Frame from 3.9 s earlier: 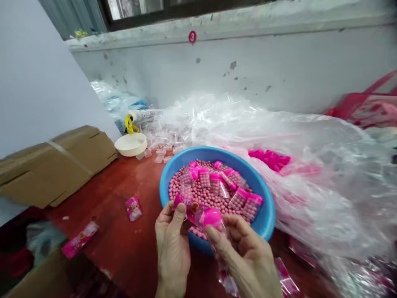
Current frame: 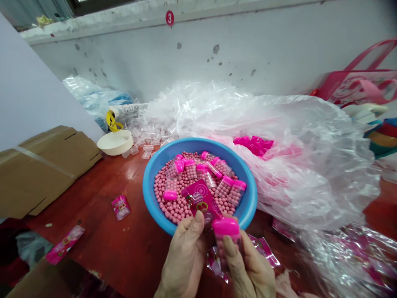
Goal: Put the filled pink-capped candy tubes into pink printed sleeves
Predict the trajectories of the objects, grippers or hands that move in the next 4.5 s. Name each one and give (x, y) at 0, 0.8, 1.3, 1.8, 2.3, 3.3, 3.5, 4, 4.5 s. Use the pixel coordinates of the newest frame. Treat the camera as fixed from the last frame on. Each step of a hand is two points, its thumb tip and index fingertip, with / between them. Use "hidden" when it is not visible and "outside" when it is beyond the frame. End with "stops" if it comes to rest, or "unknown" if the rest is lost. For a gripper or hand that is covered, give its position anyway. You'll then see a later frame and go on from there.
pink-capped candy tube: (228, 240) (205, 195) (205, 195) (205, 195) (205, 195) (205, 227) (207, 228) (218, 231) (219, 240)
pink printed sleeve: (202, 202) (204, 207) (186, 219) (178, 214) (163, 209) (177, 202) (183, 204) (196, 201) (205, 206)
left hand: (203, 209)/(214, 220) (200, 216)/(200, 209) (190, 211)/(185, 210) (179, 203)/(178, 205) (163, 195)/(160, 197) (174, 189)/(175, 194) (179, 190)/(181, 197) (206, 206)/(197, 191) (218, 218)/(208, 203)
right hand: (227, 234)/(217, 239) (209, 216)/(207, 212) (199, 224)/(198, 240) (197, 212)/(197, 226) (210, 201)/(209, 196) (196, 235)/(202, 238) (199, 234)/(202, 236) (205, 232)/(208, 235) (207, 243)/(202, 231)

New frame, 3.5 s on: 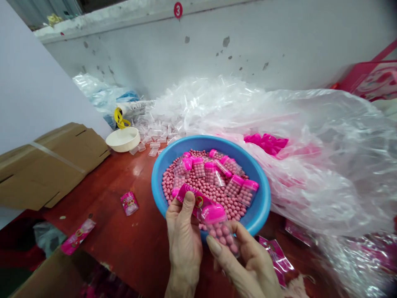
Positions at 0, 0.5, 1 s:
pink-capped candy tube: (220, 229) (232, 233) (234, 242)
pink printed sleeve: (194, 203) (209, 200) (219, 206)
left hand: (191, 188)/(192, 196) (219, 206)/(209, 190) (233, 219)/(221, 203)
right hand: (211, 234)/(214, 237) (218, 233)/(219, 236) (221, 245)/(213, 231)

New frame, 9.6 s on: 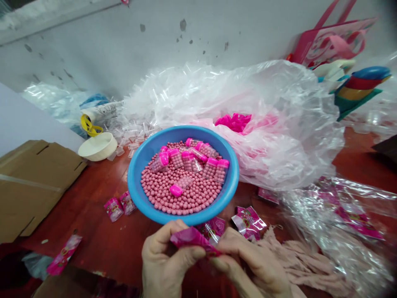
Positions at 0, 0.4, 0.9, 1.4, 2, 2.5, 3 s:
pink-capped candy tube: (181, 186) (176, 190) (180, 180) (187, 186) (198, 196) (200, 198) (205, 205)
pink printed sleeve: (194, 241) (151, 192) (146, 179) (166, 177) (183, 176) (193, 178) (197, 184)
left hand: (205, 243)/(196, 245) (151, 184)/(146, 182) (142, 169)/(142, 170) (160, 166)/(164, 169) (189, 175)/(195, 177) (199, 181)/(210, 193) (202, 192)/(213, 191)
right hand: (209, 248)/(206, 254) (183, 180)/(179, 181) (181, 186)/(182, 193) unknown

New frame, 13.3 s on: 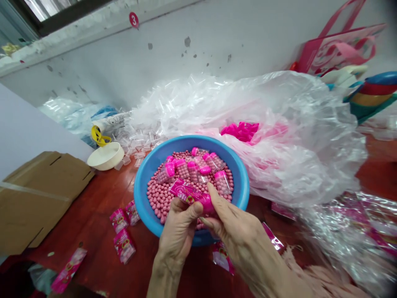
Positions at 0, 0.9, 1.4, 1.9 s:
pink-capped candy tube: (209, 206) (217, 215) (210, 221) (217, 212)
pink printed sleeve: (188, 194) (194, 200) (190, 198) (202, 189)
left hand: (206, 201)/(199, 196) (207, 207)/(208, 196) (204, 213)/(213, 206) (215, 201)/(221, 202)
right hand: (205, 215)/(202, 182) (219, 226)/(208, 197) (213, 231)/(209, 195) (214, 216)/(204, 207)

